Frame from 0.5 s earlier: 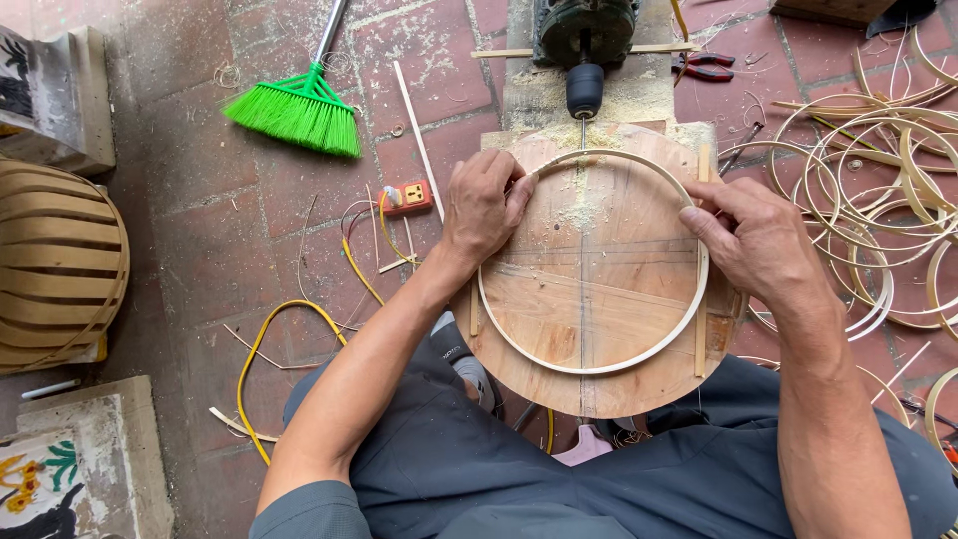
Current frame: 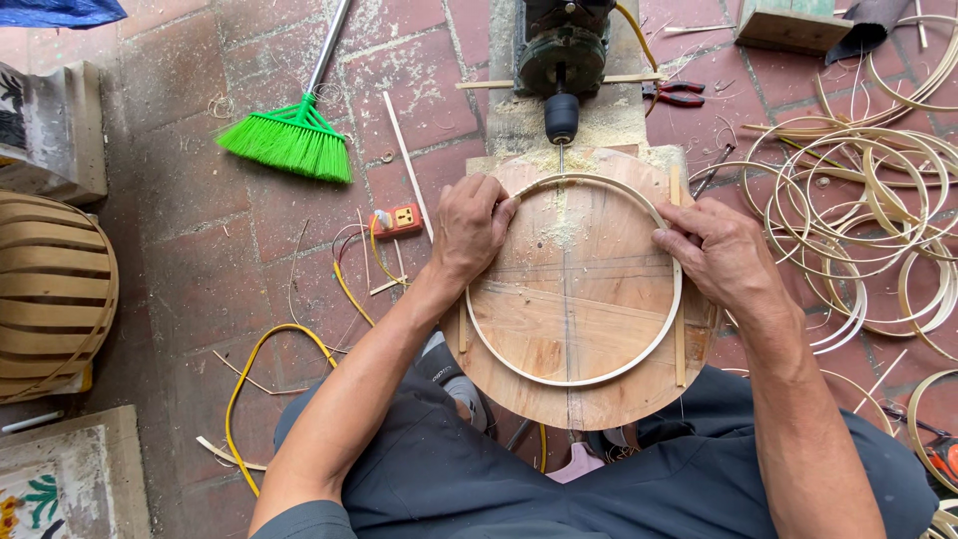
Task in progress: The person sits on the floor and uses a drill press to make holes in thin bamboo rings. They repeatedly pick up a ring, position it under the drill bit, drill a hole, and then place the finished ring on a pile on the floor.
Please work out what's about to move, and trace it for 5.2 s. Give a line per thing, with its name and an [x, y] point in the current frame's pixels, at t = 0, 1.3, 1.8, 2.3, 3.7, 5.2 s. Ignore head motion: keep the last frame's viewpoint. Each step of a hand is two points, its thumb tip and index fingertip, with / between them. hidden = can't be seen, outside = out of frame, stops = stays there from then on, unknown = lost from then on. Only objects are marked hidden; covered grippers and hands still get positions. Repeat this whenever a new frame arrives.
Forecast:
thin bamboo ring: hidden hidden [903, 457] [750, 273] [612, 303] [603, 299]
left hand: [517, 202]/[500, 203] [385, 204]/[381, 192] [446, 245]/[447, 239] [524, 226]/[532, 194] [514, 247]/[493, 250] [517, 239]/[498, 241]
right hand: [659, 236]/[660, 202] [787, 472]/[818, 470] outside [921, 219]/[925, 200] [728, 271]/[729, 247] [718, 273]/[717, 257]

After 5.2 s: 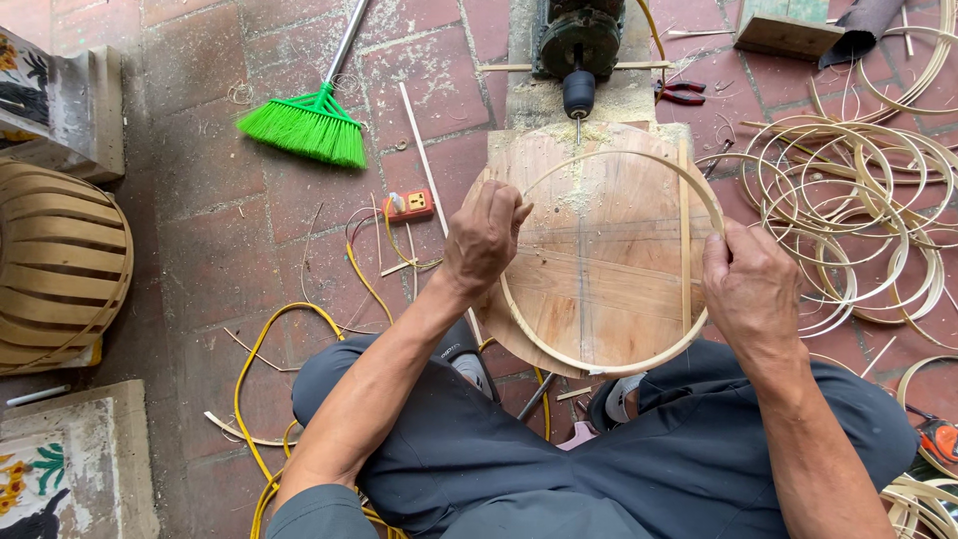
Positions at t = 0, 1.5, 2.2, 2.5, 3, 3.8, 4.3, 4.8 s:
thin bamboo ring: [608, 260] [601, 255] [597, 233] [596, 230] [596, 227] [596, 253] [597, 252] [599, 245]
left hand: [528, 204]/[510, 205] [530, 153]/[528, 145] [557, 148]/[544, 138] [557, 143]/[543, 134] [556, 139]/[542, 133] [548, 156]/[535, 151] [559, 158]/[539, 155] [545, 163]/[529, 159]
right hand: [715, 236]/[715, 222] [665, 164]/[670, 155] [649, 143]/[664, 145] [649, 141]/[665, 143] [649, 138]/[665, 141] [662, 172]/[688, 146] [646, 171]/[653, 154] [667, 173]/[674, 166]

